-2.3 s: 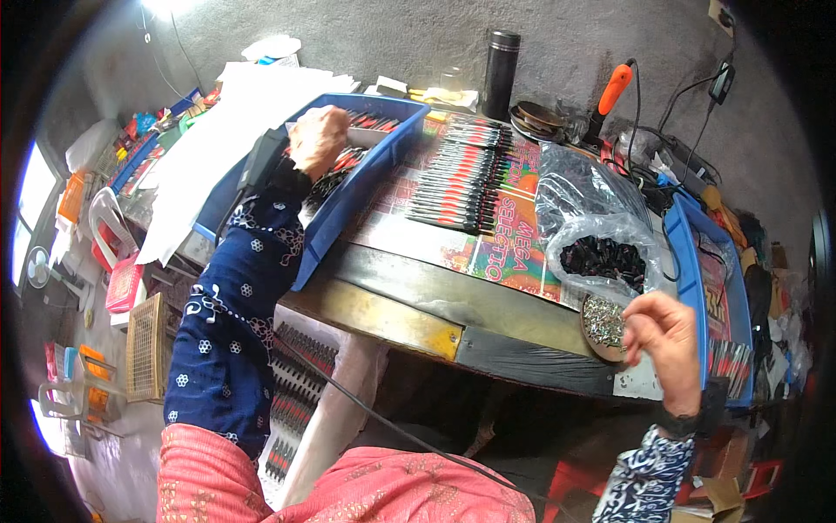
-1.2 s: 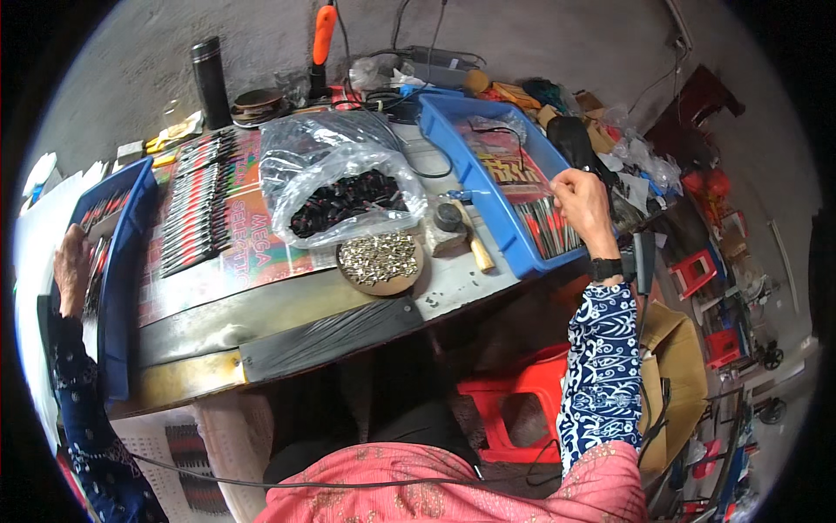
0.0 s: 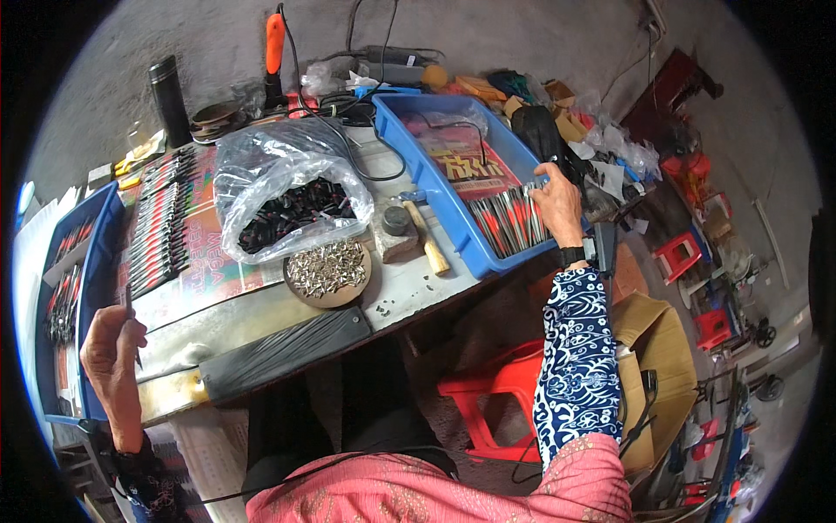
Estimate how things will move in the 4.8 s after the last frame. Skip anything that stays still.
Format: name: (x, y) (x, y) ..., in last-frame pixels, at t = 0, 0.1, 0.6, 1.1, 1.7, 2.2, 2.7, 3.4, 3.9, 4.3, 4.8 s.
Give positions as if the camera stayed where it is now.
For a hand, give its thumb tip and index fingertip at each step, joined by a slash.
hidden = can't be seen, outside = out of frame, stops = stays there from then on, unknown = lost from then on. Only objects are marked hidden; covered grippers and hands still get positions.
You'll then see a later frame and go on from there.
red and black metal tool arm: (132, 327) (139, 327) (154, 345) (170, 337) (186, 330) (193, 325) (196, 329) (200, 330) (201, 324) (203, 329) (204, 347)
left hand: (131, 324)/(131, 316) (138, 330)/(139, 323) (155, 350)/(155, 349) (169, 347)/(170, 342) (184, 341)/(185, 336) (191, 336)/(192, 332) (194, 340)/(196, 337) (198, 340)/(198, 338) (200, 334)/(201, 331) (202, 340)/(203, 337) (203, 352)/(204, 350)
right hand: (534, 191)/(540, 177) (531, 194)/(540, 184) (521, 188)/(535, 170) (558, 158)/(550, 174) (538, 167)/(540, 180) (534, 174)/(540, 181) (535, 174)/(545, 181) (542, 175)/(559, 190) (558, 157)/(571, 171) (516, 138)/(535, 155) (474, 182)/(493, 194)

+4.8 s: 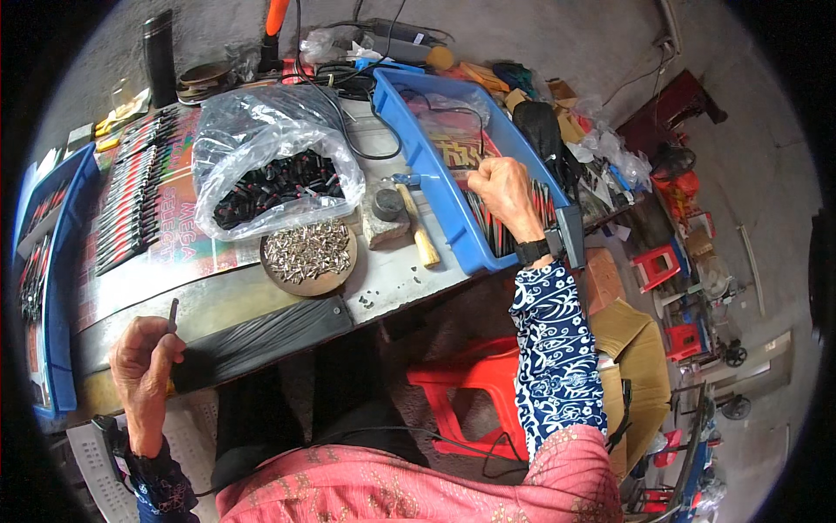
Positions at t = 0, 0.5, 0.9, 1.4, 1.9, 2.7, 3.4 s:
red and black metal tool arm: (171, 332) (174, 329) (170, 324) (172, 324) (175, 327) (179, 324) (184, 322)
right hand: (473, 172)/(491, 187) (464, 176)/(476, 175) (530, 150)/(531, 161) (514, 172)/(527, 178) (513, 168)/(535, 187) (526, 168)/(541, 182) (536, 154)/(551, 167)

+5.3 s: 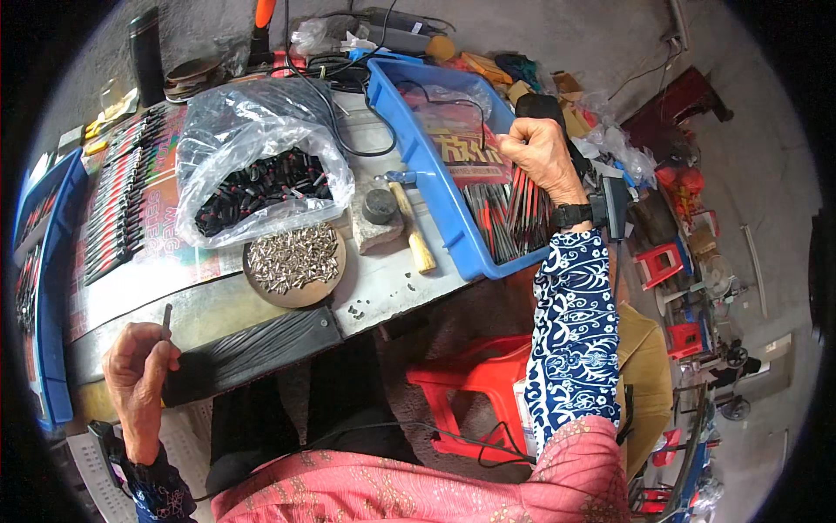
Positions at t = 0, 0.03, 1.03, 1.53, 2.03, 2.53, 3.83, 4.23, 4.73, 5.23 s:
red and black metal tool arm: (166, 335) (166, 335) (168, 341) (168, 344) (162, 349) (177, 385) (217, 410) (234, 424) stops
red and black metal tool arm: hidden hidden hidden (484, 196) (532, 152) (369, 282) (260, 387) (253, 415) (252, 421) (256, 423)
left hand: (163, 342)/(166, 342) (163, 343)/(166, 342) (167, 348)/(168, 346) (167, 349)/(168, 347) (160, 352)/(163, 344) (177, 382)/(177, 371) (216, 401)/(217, 393) (228, 413)/(235, 402) (228, 416)/(237, 405) (233, 418)/(242, 407)
right hand: (502, 140)/(511, 149) (502, 140)/(511, 150) (465, 183)/(472, 183) (467, 166)/(477, 168) (550, 102)/(548, 112) (337, 224)/(354, 224) (247, 392)/(249, 377) (246, 428)/(231, 373) (248, 433)/(232, 380) (251, 435)/(234, 380)

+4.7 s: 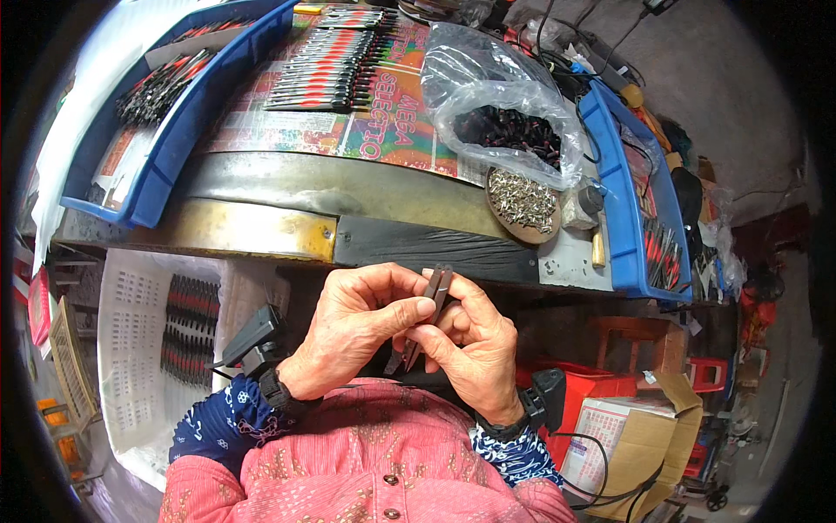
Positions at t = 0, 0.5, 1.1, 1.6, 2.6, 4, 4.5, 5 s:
red and black metal tool arm: (421, 314) (424, 317) (427, 313) (431, 303) (434, 277) (414, 237) (405, 294) (428, 285)
red and black metal tool arm: (430, 318) (433, 321) (434, 320) (437, 312) (438, 293) (418, 252) (412, 296) (433, 287)
left hand: (426, 300)/(432, 295) (430, 305)/(436, 299) (432, 304)/(434, 303) (438, 296)/(435, 293) (444, 265)/(437, 263) (422, 214)/(421, 217) (426, 264)/(421, 263) (443, 300)/(434, 277)
right hand: (414, 328)/(431, 271) (418, 331)/(433, 271) (418, 333)/(433, 271) (421, 321)/(433, 261) (420, 289)/(426, 242) (400, 243)/(409, 186) (439, 241)/(429, 210) (454, 274)/(452, 257)

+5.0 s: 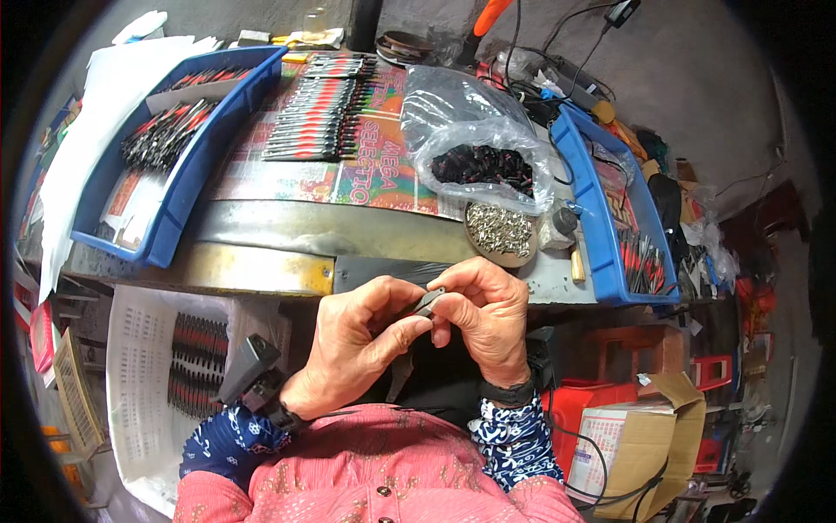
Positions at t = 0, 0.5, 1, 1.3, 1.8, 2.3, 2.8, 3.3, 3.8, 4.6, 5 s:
red and black metal tool arm: (415, 311) (409, 297) (390, 298) (385, 289) (379, 291) (377, 295) (387, 328) (391, 351) (391, 357) (389, 366) (386, 370)
red and black metal tool arm: (421, 312) (412, 301) (392, 303) (387, 293) (381, 295) (380, 298) (389, 331) (393, 354) (393, 360) (392, 368) (388, 371)
small black plastic end cap with stem: hidden hidden hidden hidden (494, 177) (498, 177) (463, 302) (449, 338) (444, 340) (425, 356) (422, 359)
left hand: (429, 323)/(421, 304) (417, 306)/(413, 287) (402, 308)/(401, 289) (398, 304)/(394, 282) (391, 301)/(391, 282) (389, 303)/(389, 284) (400, 339)/(399, 317) (404, 361)/(408, 341) (403, 367)/(405, 346) (402, 373)/(408, 354) (400, 377)/(404, 359)
right hand: (437, 300)/(435, 285) (432, 288)/(431, 280) (508, 168)/(510, 168) (495, 175)/(503, 172) (499, 177)/(501, 170) (497, 182)/(501, 172) (455, 313)/(457, 287) (445, 337)/(447, 326) (451, 332)/(441, 324) (431, 340)/(426, 346) (420, 362)/(416, 349)

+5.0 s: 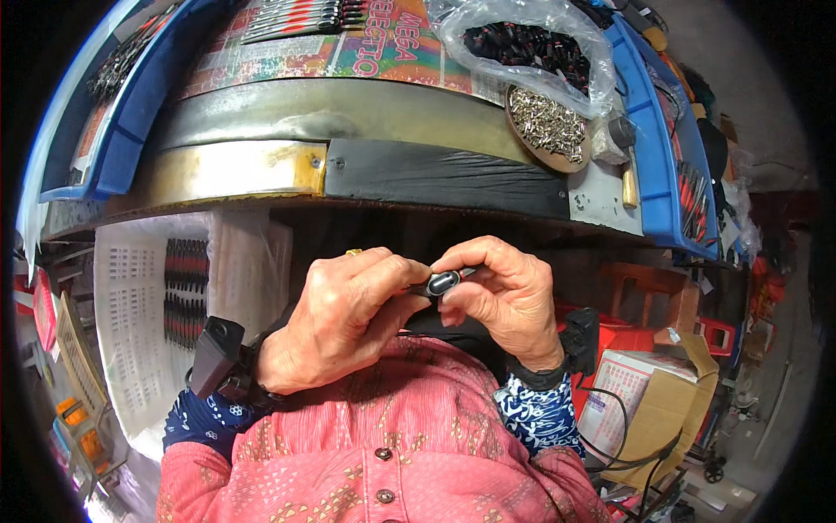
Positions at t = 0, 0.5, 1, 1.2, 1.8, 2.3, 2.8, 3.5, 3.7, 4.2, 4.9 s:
red and black metal tool arm: (396, 294) (390, 321) (388, 332) (391, 324) (386, 325) (398, 284) (380, 246) (383, 256) (389, 266) (396, 281) (396, 284)
red and black metal tool arm: (398, 297) (392, 323) (391, 334) (394, 326) (389, 328) (400, 288) (382, 250) (386, 260) (391, 270) (398, 285) (399, 288)
small black plastic end cap with stem: (444, 281) (431, 312) (428, 326) (432, 316) (426, 319) (445, 280) (430, 239) (434, 244) (438, 255) (442, 272) (434, 274)
left hand: (414, 304)/(421, 281) (407, 330)/(413, 306) (409, 338)/(415, 318) (411, 331)/(417, 307) (408, 333)/(411, 310) (421, 293)/(426, 269) (405, 258)/(411, 226) (406, 264)/(410, 235) (412, 278)/(412, 248) (419, 294)/(421, 268) (418, 293)/(419, 266)
right hand: (442, 285)/(436, 267) (437, 318)/(433, 298) (431, 333)/(428, 311) (434, 327)/(432, 303) (431, 327)/(427, 305) (481, 277)/(491, 245) (547, 179)/(558, 150) (549, 174)/(553, 167) (489, 235)/(499, 226) (451, 265)/(461, 253) (447, 273)/(453, 258)

